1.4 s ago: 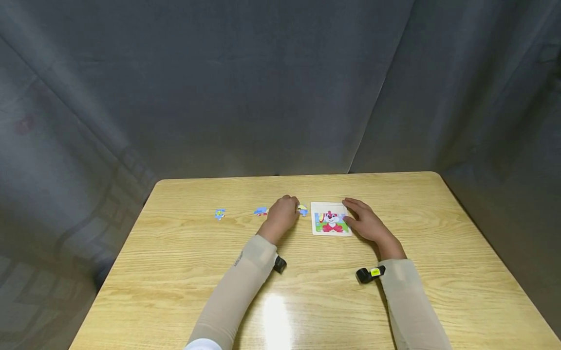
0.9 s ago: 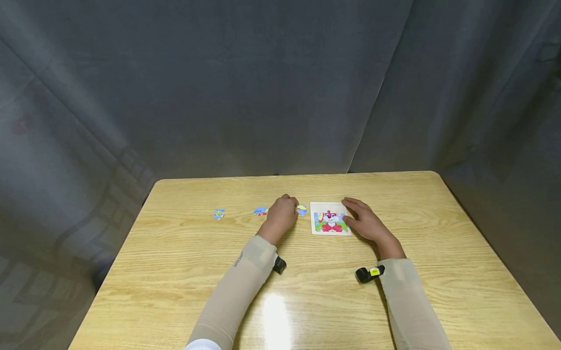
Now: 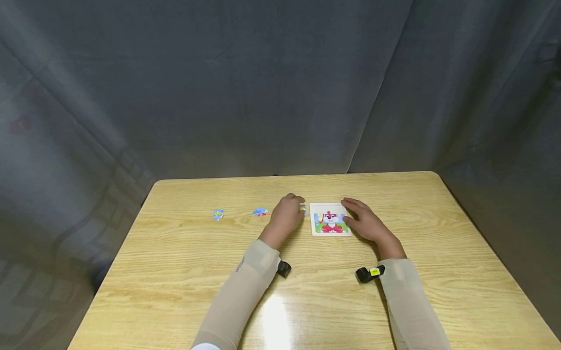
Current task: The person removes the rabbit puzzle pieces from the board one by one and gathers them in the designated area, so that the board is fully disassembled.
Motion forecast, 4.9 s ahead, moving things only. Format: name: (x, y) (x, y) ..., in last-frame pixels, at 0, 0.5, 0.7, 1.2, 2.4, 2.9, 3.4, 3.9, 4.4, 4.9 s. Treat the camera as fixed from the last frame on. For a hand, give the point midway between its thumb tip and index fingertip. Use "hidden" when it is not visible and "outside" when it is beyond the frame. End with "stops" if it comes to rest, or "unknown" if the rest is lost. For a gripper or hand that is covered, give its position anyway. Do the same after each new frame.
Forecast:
left hand: (308, 208) (326, 214) (328, 217) (327, 221) (328, 224) (327, 224) (326, 222) stops

